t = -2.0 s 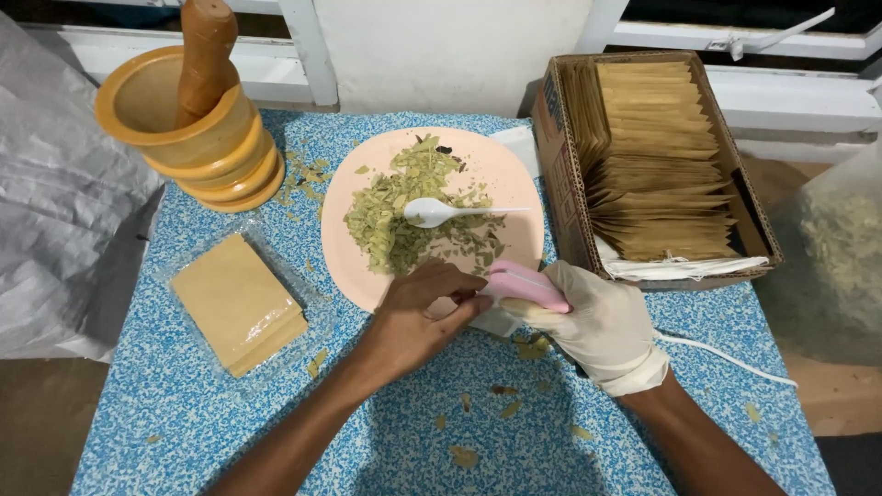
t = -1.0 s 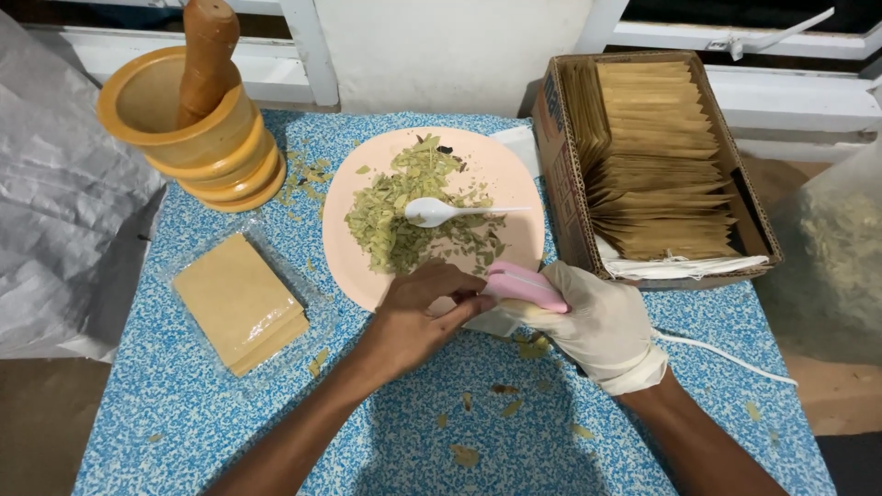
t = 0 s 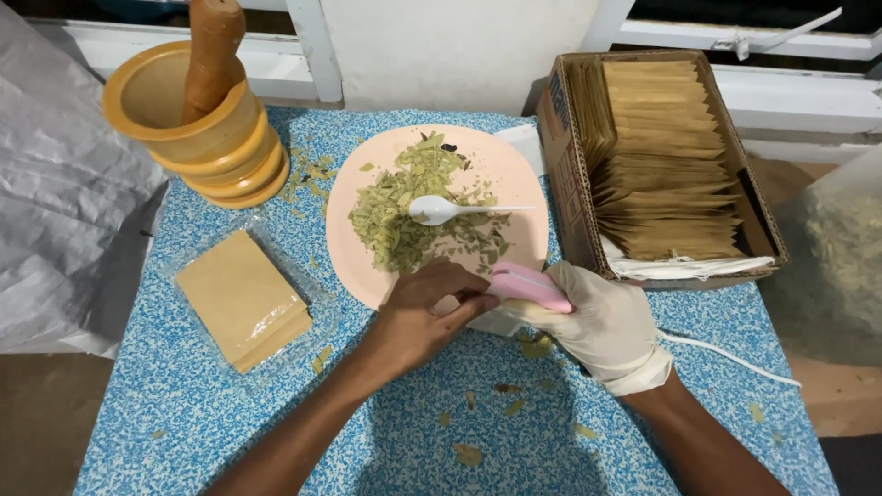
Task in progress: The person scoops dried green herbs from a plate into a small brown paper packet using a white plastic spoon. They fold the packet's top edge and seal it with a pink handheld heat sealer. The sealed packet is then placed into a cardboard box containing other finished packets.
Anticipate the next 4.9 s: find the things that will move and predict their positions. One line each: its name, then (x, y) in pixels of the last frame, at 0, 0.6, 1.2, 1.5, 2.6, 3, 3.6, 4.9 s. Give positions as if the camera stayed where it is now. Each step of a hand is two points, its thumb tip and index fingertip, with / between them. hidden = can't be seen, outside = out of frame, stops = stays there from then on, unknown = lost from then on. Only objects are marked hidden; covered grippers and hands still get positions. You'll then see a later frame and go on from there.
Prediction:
pink handheld heat sealer: (543, 292) (543, 293) (542, 291) (542, 292) (547, 295) (628, 321) (711, 358) (723, 367)
small white tea bag: (492, 313) (485, 304) (486, 304) (485, 305) (490, 297) (512, 285) stops
right hand: (519, 297)/(554, 302) (520, 301)/(553, 304) (518, 300)/(556, 300) (516, 301)/(556, 302) (516, 311)/(554, 308) (582, 346)/(610, 304) (698, 329)/(671, 306) (713, 362)/(649, 340)

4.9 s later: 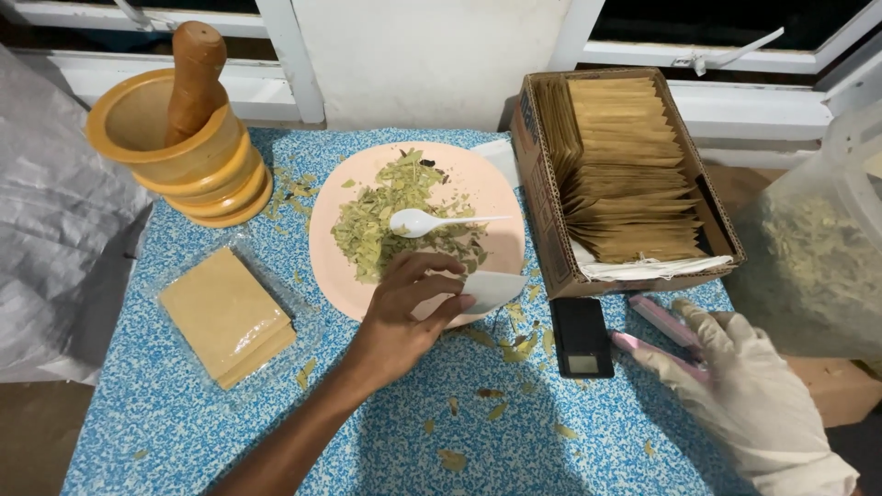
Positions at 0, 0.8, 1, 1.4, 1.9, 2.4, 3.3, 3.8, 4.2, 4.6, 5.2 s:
small white tea bag: (488, 291) (478, 273) (477, 272) (475, 273) (477, 282) (476, 284) (462, 304) (457, 296) (452, 292) (388, 236) (371, 225)
left hand: (466, 307)/(463, 289) (456, 282)/(453, 277) (454, 278)/(449, 276) (453, 275)/(448, 279) (457, 280)/(449, 285) (459, 283)/(451, 286) (458, 293)/(460, 260) (448, 285)/(457, 278) (445, 288)/(451, 284) (391, 248)/(394, 244) (374, 235)/(384, 228)
right hand: (683, 356)/(622, 337) (468, 280)/(477, 237) (458, 288)/(467, 255) (469, 284)/(471, 269) (465, 287)/(473, 274) (472, 280)/(477, 289) (452, 292)/(463, 298) (467, 292)/(463, 299) (458, 290)/(457, 278) (378, 353)/(377, 352) (334, 349)/(336, 363)

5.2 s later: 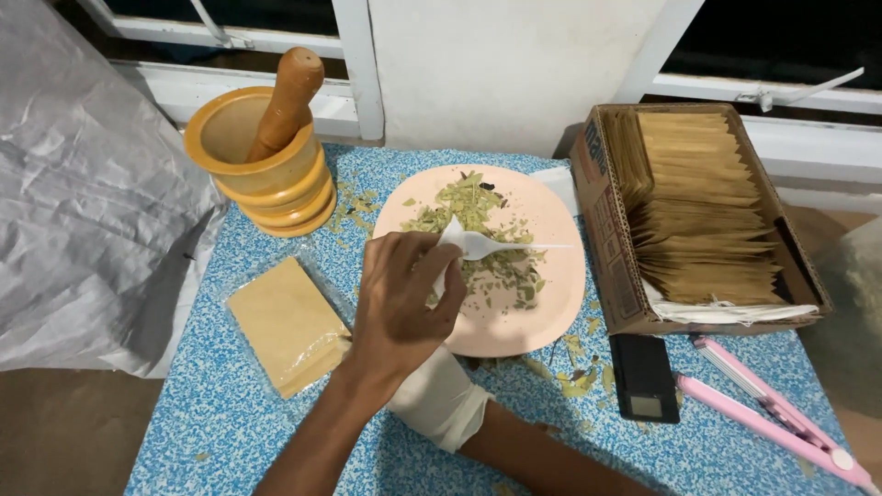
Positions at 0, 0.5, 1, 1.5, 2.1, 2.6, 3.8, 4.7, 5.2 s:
small white tea bag: (446, 252) (443, 250) (437, 244) (426, 242) (437, 251) (474, 277) (501, 300) stops
brown paper packet: (287, 324) (287, 324) (287, 326) (294, 336) (448, 385) (515, 345) (518, 351) (515, 352) (510, 350)
left hand: (448, 262)/(459, 256) (445, 261)/(454, 255) (440, 256)/(449, 253) (430, 254)/(438, 249) (448, 261)/(450, 259) (486, 286)/(487, 288) (503, 305)/(507, 309) stops
right hand: (391, 370)/(392, 385) (437, 320)/(440, 332) (385, 350)/(389, 368) (388, 357)/(392, 378) (500, 363)/(491, 347) (556, 300)/(547, 290) (537, 320)/(529, 305) stops

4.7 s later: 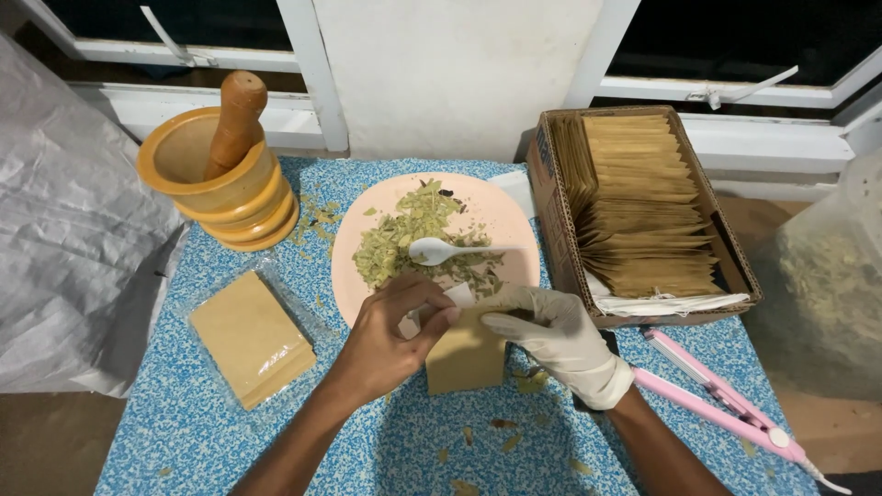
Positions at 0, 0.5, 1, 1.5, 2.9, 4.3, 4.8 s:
left hand: (452, 306)/(455, 306) (448, 306)/(451, 308) (449, 308)/(451, 312) (447, 305)/(448, 309) (447, 305)/(451, 312) (454, 310)/(456, 312) (465, 320)/(461, 325)
right hand: (489, 323)/(482, 300) (485, 322)/(481, 302) (485, 325)/(480, 303) (497, 333)/(495, 314) (489, 334)/(487, 321) (482, 311)/(498, 329) (483, 315)/(477, 313)

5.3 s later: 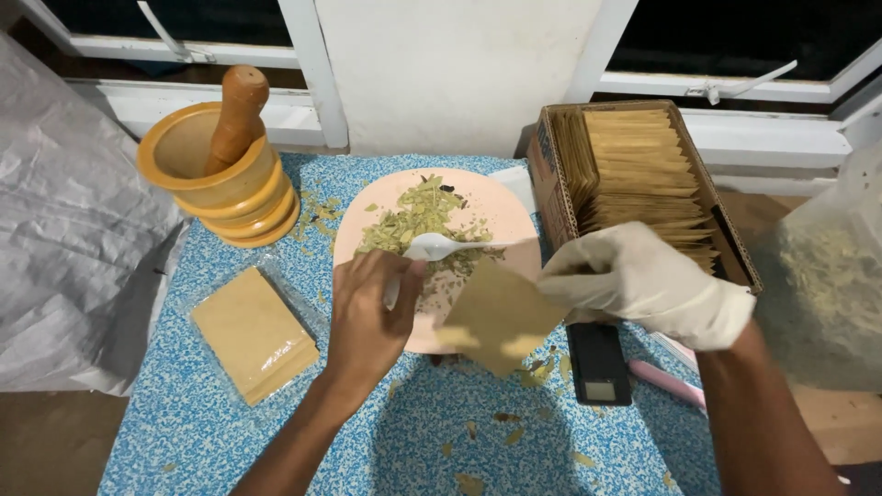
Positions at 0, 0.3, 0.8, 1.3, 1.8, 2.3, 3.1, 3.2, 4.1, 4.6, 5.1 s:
small white tea bag: (395, 287) (409, 284) (426, 305) (428, 315) (430, 315) (436, 312) (393, 258) stops
brown paper packet: (502, 317) (469, 249) (457, 272) (464, 253) (458, 256) (458, 259) (466, 253) stops
left hand: (420, 268)/(415, 278) (432, 278)/(421, 287) (469, 305)/(441, 300) (456, 303)/(446, 305) (460, 306)/(451, 305) (468, 309)/(453, 303) (405, 262)/(407, 254) (404, 261)/(406, 258) (401, 261)/(409, 264) stops
right hand: (550, 289)/(541, 287) (501, 288)/(497, 284) (469, 306)/(481, 301) (469, 305)/(486, 292) (480, 298)/(476, 295) (505, 295)/(489, 279) (526, 276)/(519, 263) (532, 277)/(520, 268) (511, 276)/(513, 257) (521, 273)/(506, 268) (528, 274)/(514, 263)

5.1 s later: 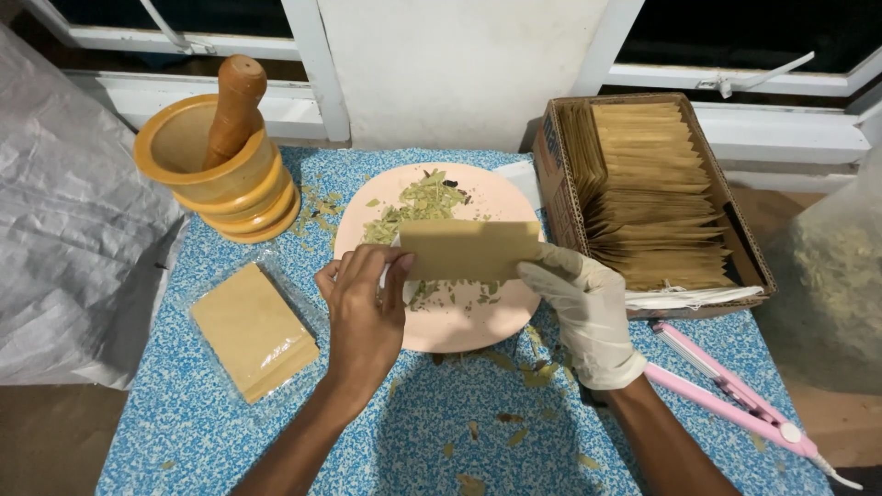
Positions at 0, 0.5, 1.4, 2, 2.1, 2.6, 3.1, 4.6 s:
right hand: (532, 273)/(518, 261) (539, 271)/(530, 259) (537, 287)/(518, 287) (529, 315)/(520, 265) (526, 304)/(518, 264) (523, 281)/(517, 262) (525, 273)/(526, 261) (543, 280)/(531, 252)

